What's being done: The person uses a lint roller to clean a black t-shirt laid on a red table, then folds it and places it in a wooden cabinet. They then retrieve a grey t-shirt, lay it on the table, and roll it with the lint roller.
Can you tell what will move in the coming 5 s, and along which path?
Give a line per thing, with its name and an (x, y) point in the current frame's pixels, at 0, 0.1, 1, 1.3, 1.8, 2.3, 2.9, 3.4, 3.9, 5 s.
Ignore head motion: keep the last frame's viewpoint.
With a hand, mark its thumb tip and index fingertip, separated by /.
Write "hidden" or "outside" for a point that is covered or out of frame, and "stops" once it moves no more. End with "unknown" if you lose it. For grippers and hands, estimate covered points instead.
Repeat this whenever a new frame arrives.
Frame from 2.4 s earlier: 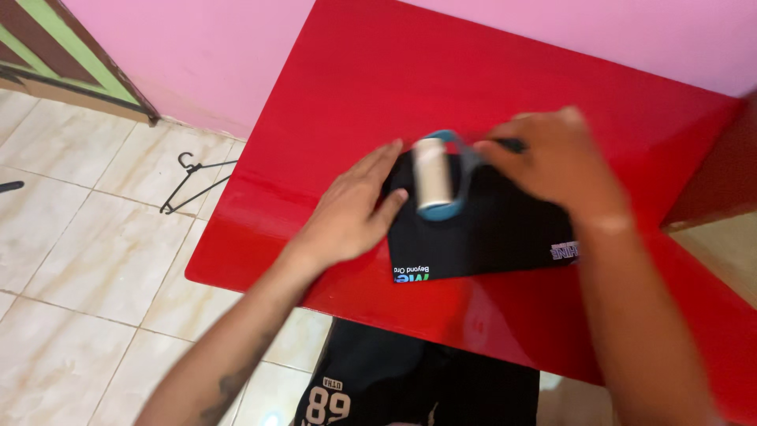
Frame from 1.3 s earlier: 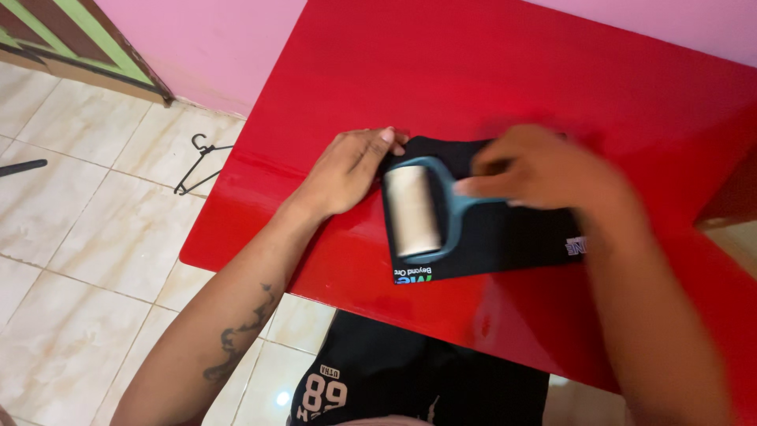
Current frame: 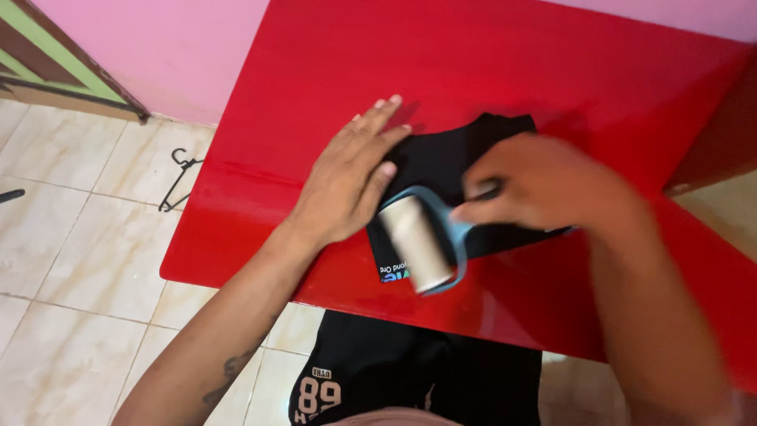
folded black t-shirt: (459, 189) (450, 187) (455, 190) (455, 190) (455, 190) (455, 190) (455, 190) (455, 190) (457, 185) (483, 129)
blue lint roller: (450, 227) (488, 217) (505, 214) (599, 198) (546, 148) (571, 143) (555, 146) (643, 101) (634, 110) (646, 118)
left hand: (397, 171)/(407, 130) (421, 211)/(431, 156) (431, 279)/(446, 166) (421, 275)/(436, 164) (476, 187)/(464, 123) (480, 193)/(460, 123) (477, 195)/(464, 124) (512, 194)/(554, 194) (517, 203)/(551, 200) (394, 158)/(378, 124)
right hand: (457, 222)/(490, 207) (505, 204)/(535, 207) (526, 208)/(550, 208) (623, 190)/(649, 193) (544, 134)/(570, 130) (578, 124)/(605, 114) (566, 129)/(592, 130) (642, 108)/(660, 115) (614, 133)/(661, 103) (546, 165)/(559, 180)

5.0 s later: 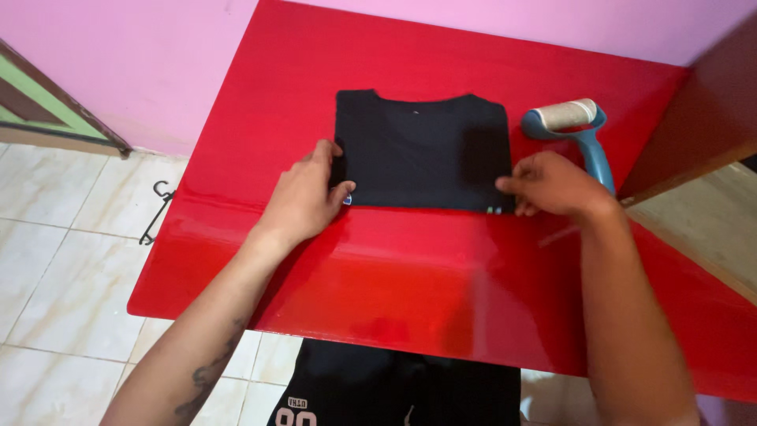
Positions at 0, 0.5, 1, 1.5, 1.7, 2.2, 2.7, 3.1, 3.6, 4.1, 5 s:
folded black t-shirt: (423, 154) (408, 183) (403, 174) (394, 173) (396, 177) (398, 175) (393, 178) (393, 178) (395, 182) (381, 175) (362, 176)
left hand: (347, 184)/(330, 153) (347, 191)/(355, 152) (483, 277)/(495, 226) (472, 223)/(464, 170) (453, 188)/(446, 166) (447, 185)/(454, 155) (478, 238)/(482, 179) (458, 232)/(462, 184) (307, 177)/(292, 179) (303, 193)/(294, 174) (354, 239)/(355, 183)
right hand: (496, 182)/(510, 196) (500, 137)/(499, 159) (501, 140)/(501, 147) (496, 140)/(503, 147) (496, 139)/(503, 147) (497, 138)/(504, 147) (483, 134)/(490, 142) (470, 127)/(484, 132) (344, 90)/(343, 86) (333, 92)/(337, 97) (358, 109)/(389, 69)

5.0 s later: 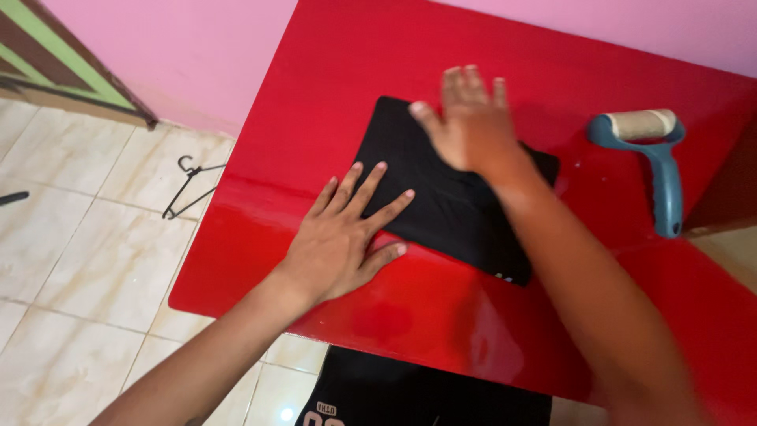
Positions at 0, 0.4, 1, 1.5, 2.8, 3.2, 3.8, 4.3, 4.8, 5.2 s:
folded black t-shirt: (455, 193) (455, 193) (455, 193) (455, 193) (408, 188) stops
blue lint roller: (653, 154) (642, 145) (525, 237) (552, 188) (537, 126) (345, 70) (340, 51) (325, 61) (399, 147) (315, 132)
left hand: (404, 248)/(411, 189) (458, 267)/(481, 218) (390, 251)/(400, 237) (356, 246)/(373, 225) (302, 222)/(296, 197) (311, 217)/(296, 196) (296, 200)/(287, 190) (292, 201)/(291, 182) (419, 261)/(398, 191) (409, 280)/(395, 218)
right hand: (416, 106)/(452, 64) (623, 179)/(674, 150) (563, 255)/(534, 217) (523, 213)/(557, 218) (504, 161)/(526, 161) (342, 108)/(362, 100) (329, 92)/(351, 85) (323, 91)/(341, 88) (425, 147)/(417, 133) (327, 132)/(325, 112)

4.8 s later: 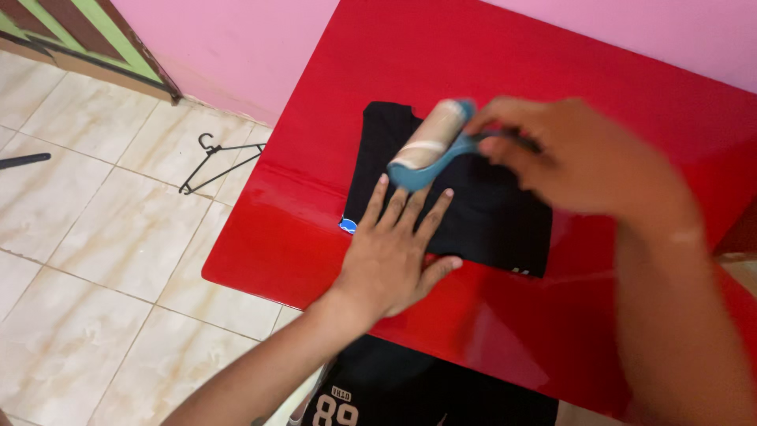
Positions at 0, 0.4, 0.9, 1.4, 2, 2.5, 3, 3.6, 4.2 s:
blue lint roller: (455, 146) (371, 123) (482, 215) (595, 200) (579, 222) (587, 212) (595, 154) (518, 226) (433, 216)
left hand: (460, 262)/(445, 189) (450, 280)/(439, 217) (362, 215)/(358, 172) (524, 314)/(550, 259) (507, 262)/(495, 205) (520, 280)/(524, 213) (511, 302)/(518, 233) (407, 232)/(409, 191) (333, 217)/(325, 175)
right hand: (483, 148)/(472, 134) (383, 124)/(381, 104) (515, 234)/(485, 208) (632, 236)/(618, 188) (612, 243)/(596, 212) (606, 224)/(597, 199) (624, 170)/(624, 135) (572, 250)/(526, 213) (468, 229)/(440, 204)

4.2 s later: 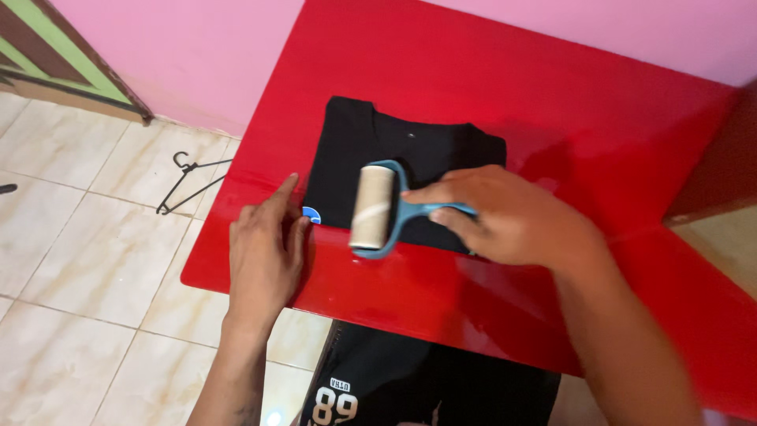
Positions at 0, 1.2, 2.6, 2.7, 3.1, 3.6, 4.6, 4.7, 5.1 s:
folded black t-shirt: (407, 178) (407, 178) (415, 184) (416, 186) (463, 188) outside outside outside outside
blue lint roller: (402, 209) (334, 107) (562, 151) stops
left hand: (305, 219)/(294, 177) (364, 248)/(344, 201) (353, 166)/(319, 134) (354, 166)/(316, 121) (401, 165)/(371, 100) outside outside outside outside
right hand: (436, 220)/(408, 197) (361, 110)/(350, 85) (481, 191)/(500, 206) (479, 193)/(504, 193) (518, 199)/(546, 180) outside outside outside outside

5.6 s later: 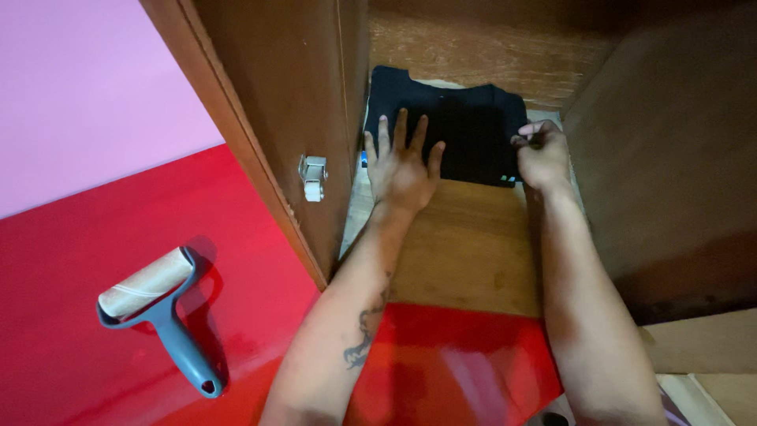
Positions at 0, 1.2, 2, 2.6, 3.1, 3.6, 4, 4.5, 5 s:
left hand: (441, 143)/(424, 116) (430, 139)/(414, 111) (421, 111)/(394, 84) (450, 138)/(427, 108) (488, 208)/(495, 158) outside outside outside outside
right hand: (514, 137)/(522, 130) (511, 134)/(518, 125) (476, 129)/(497, 101) (511, 113)/(506, 99) (503, 237)/(511, 199) outside outside outside outside

